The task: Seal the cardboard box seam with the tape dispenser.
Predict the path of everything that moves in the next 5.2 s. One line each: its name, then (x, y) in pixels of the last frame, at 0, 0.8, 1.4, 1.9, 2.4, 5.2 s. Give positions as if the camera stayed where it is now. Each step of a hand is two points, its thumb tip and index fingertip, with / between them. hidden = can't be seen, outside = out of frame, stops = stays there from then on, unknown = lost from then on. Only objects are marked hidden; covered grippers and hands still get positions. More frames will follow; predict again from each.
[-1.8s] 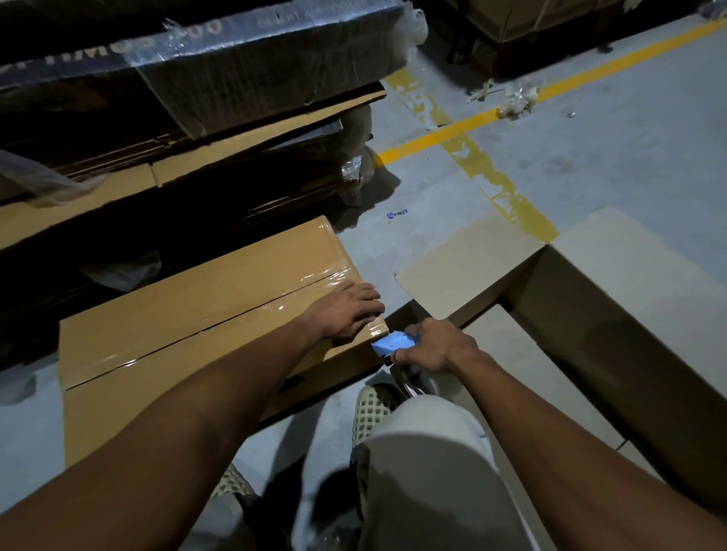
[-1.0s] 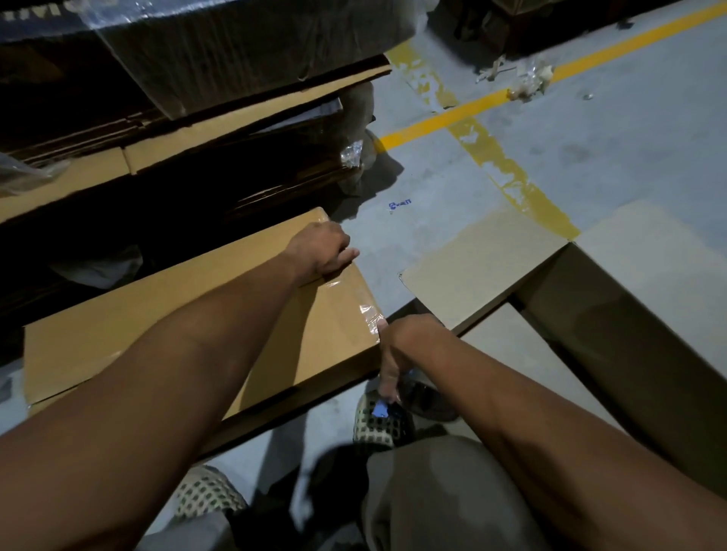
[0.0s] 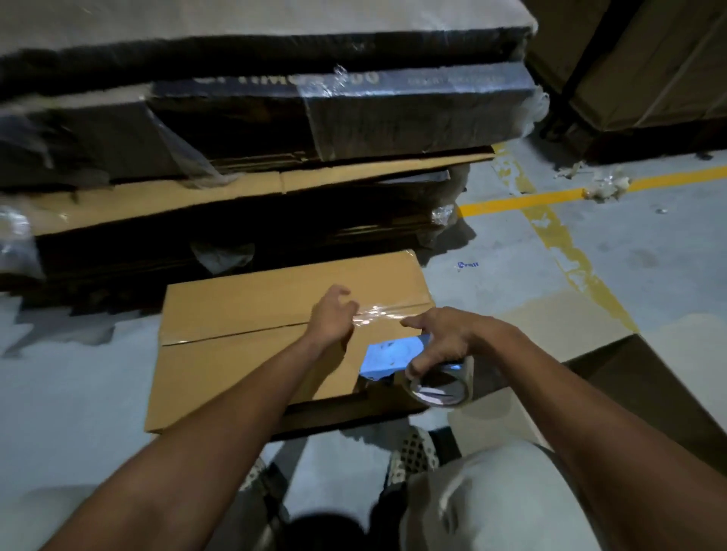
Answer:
taped cardboard box: (290, 339) (290, 339) (290, 339) (290, 339) (290, 339) (348, 345)
blue tape dispenser: (418, 366) (243, 357) (209, 354) (215, 356) (198, 365) (162, 350)
left hand: (351, 302)/(354, 311) (187, 364)/(199, 354) (175, 376)/(179, 348) (197, 375)/(212, 358) (177, 377)/(183, 370) (190, 324)/(198, 317)
right hand: (405, 371)/(401, 315) (229, 386)/(218, 317) (199, 381)/(182, 318) (205, 382)/(184, 315) (198, 390)/(173, 346) (144, 364)/(184, 340)

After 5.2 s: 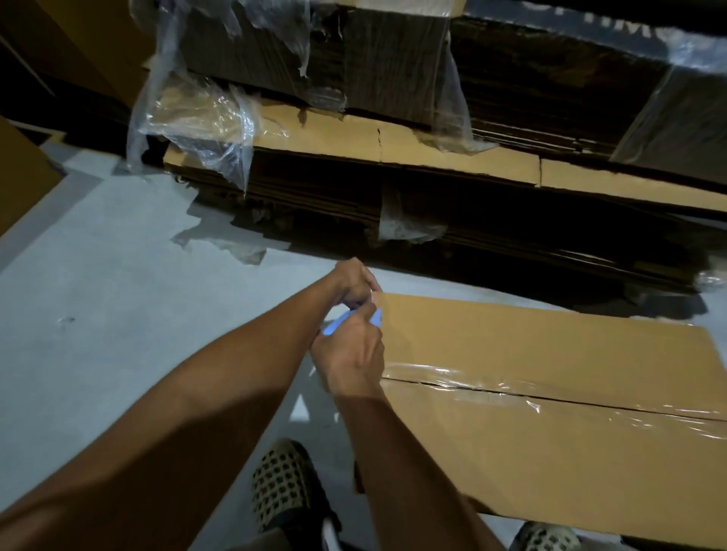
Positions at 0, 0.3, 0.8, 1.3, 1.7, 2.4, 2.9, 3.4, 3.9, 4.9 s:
taped cardboard box: (545, 407) (564, 438) (552, 432) (546, 430) (540, 431) (540, 433) (547, 436) (544, 442) (553, 447) (552, 456)
blue tape dispenser: (346, 326) (370, 359) (349, 371) (348, 376) (350, 401) (348, 451) (351, 473) (352, 530) (368, 540) outside
left hand: (368, 299)/(376, 293) (375, 322)/(377, 317) (360, 323)/(368, 321) (362, 329)/(366, 325) (366, 334)/(366, 329) (360, 347)/(357, 324) (369, 370)/(358, 353) (373, 384)/(357, 370) (372, 429)/(372, 406) (387, 449)/(367, 424)
right hand: (329, 337)/(367, 321) (347, 375)/(394, 347) (324, 381)/(375, 351) (317, 393)/(376, 354) (324, 419)/(379, 378) (320, 475)/(378, 428) (326, 500)/(384, 448) outside/(388, 499) outside/(389, 512) outside

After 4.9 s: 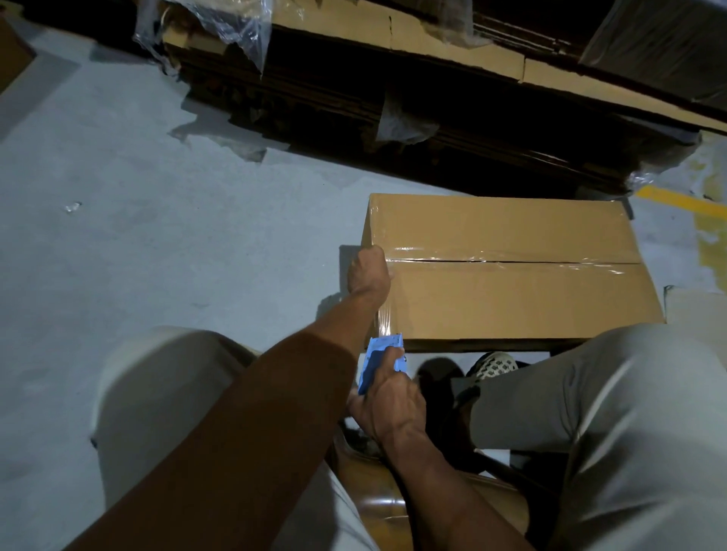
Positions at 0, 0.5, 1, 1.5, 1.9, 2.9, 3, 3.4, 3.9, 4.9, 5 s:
blue tape dispenser: (379, 364) (382, 364) (384, 365) (388, 373) (378, 393) (383, 376) (382, 375) (383, 356) (424, 287) (518, 263) (538, 259)
left hand: (393, 275)/(376, 262) (391, 274)/(375, 267) (398, 300)/(374, 267) (396, 304)/(371, 266) (391, 297)/(369, 261) (389, 261)/(372, 259) (388, 256)/(372, 254) (374, 238)/(370, 239) (378, 242)/(374, 246) (533, 250)/(507, 255) (556, 246)/(525, 251)
right hand: (351, 380)/(400, 339) (362, 384)/(400, 341) (360, 389)/(398, 344) (363, 401)/(400, 355) (361, 400)/(395, 368) (363, 378)/(402, 348) (361, 380)/(400, 348) (370, 356)/(399, 331) (413, 305)/(443, 270) (570, 241)/(582, 240) (597, 246)/(615, 246)

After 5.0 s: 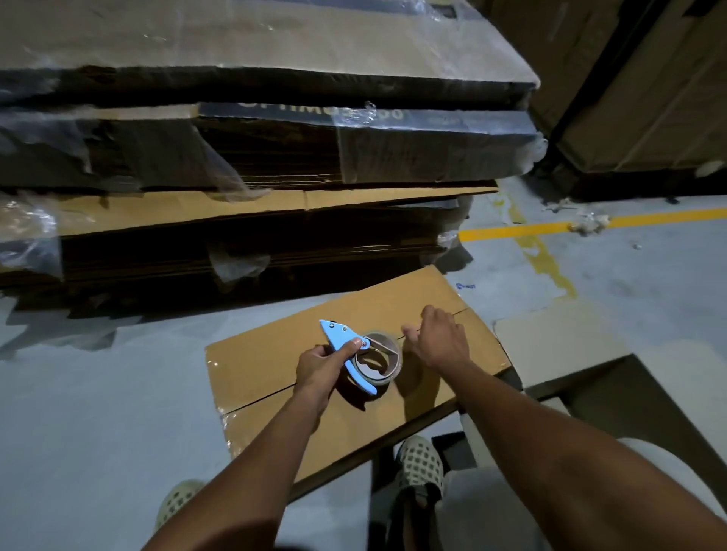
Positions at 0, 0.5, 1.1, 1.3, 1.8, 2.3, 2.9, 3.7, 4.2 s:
taped cardboard box: (352, 373) (350, 366) (355, 367) (350, 366) (313, 365) (106, 418) outside stops
blue tape dispenser: (361, 358) (381, 337) (296, 379) (291, 374) (222, 358) outside outside outside outside
left hand: (364, 342)/(352, 352) (373, 317)/(358, 343) (294, 360)/(278, 393) (286, 353)/(266, 387) (212, 333)/(198, 375) outside outside outside outside
right hand: (406, 323)/(424, 314) (435, 330)/(462, 312) (426, 340)/(468, 312) (430, 337)/(471, 315) (389, 307)/(432, 294) (214, 325)/(268, 294) (1, 414)/(54, 350) outside outside

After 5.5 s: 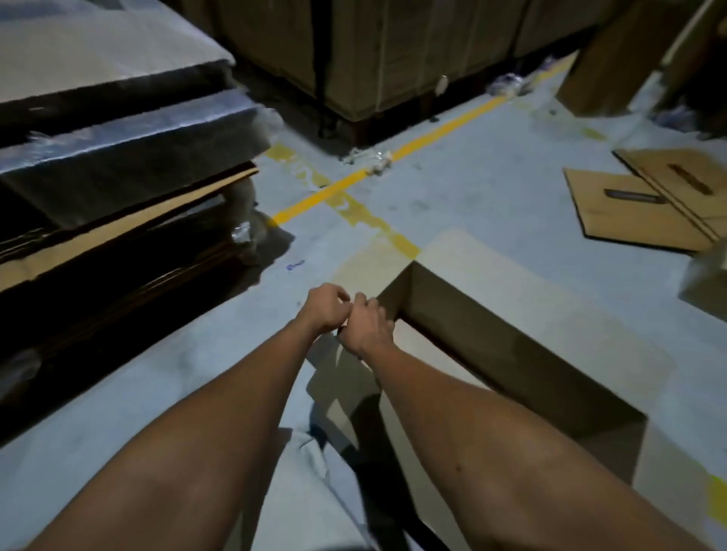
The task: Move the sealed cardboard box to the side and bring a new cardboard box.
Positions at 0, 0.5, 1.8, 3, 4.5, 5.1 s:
untaped empty cardboard box: (494, 392) (479, 387) (219, 347) (141, 419) (154, 421) (154, 424)
left hand: (350, 308)/(348, 309) (355, 328)/(355, 308) (31, 429)/(18, 408) outside outside outside
right hand: (345, 333)/(358, 308) (359, 385)/(367, 377) (130, 455)/(123, 451) (82, 502)/(71, 463) (300, 378)/(302, 370) (307, 380)/(284, 378)

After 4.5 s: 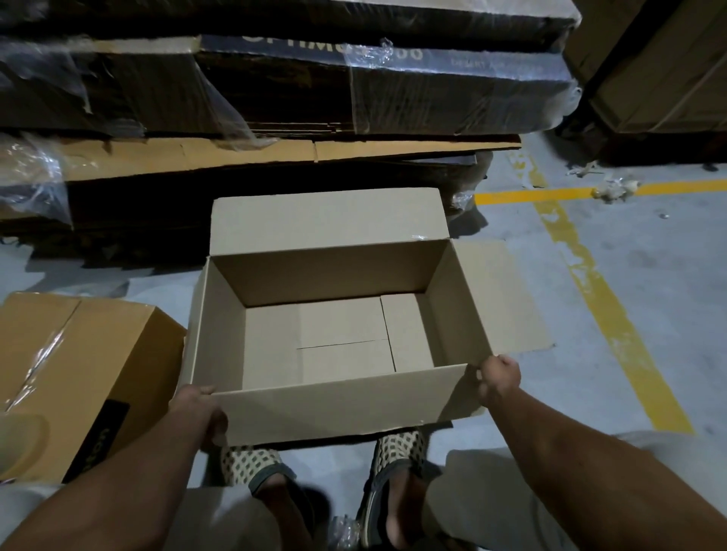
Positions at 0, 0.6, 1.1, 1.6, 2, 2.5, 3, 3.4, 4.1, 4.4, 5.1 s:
untaped empty cardboard box: (346, 324) (345, 326) (358, 325) (367, 341) (369, 320) (365, 314) (359, 305) (358, 304) (360, 318) (366, 320) (368, 320)
left hand: (229, 415)/(219, 399) (230, 387)/(223, 396) (253, 399)/(237, 389) (248, 381)/(252, 380) (216, 355)/(221, 385) (193, 347)/(216, 363) (251, 354)/(212, 326) (265, 237)/(253, 244) (236, 282)/(231, 270) (263, 302)/(250, 292) (282, 327)/(276, 297)
right hand: (481, 369)/(483, 362) (485, 374)/(465, 358) (490, 370)/(479, 355) (483, 356)/(488, 353) (527, 351)/(522, 351) (502, 348)/(505, 360) (466, 327)/(502, 314) (431, 301)/(454, 277) (432, 306)/(482, 286) (410, 305)/(425, 276) (313, 340)/(323, 305)

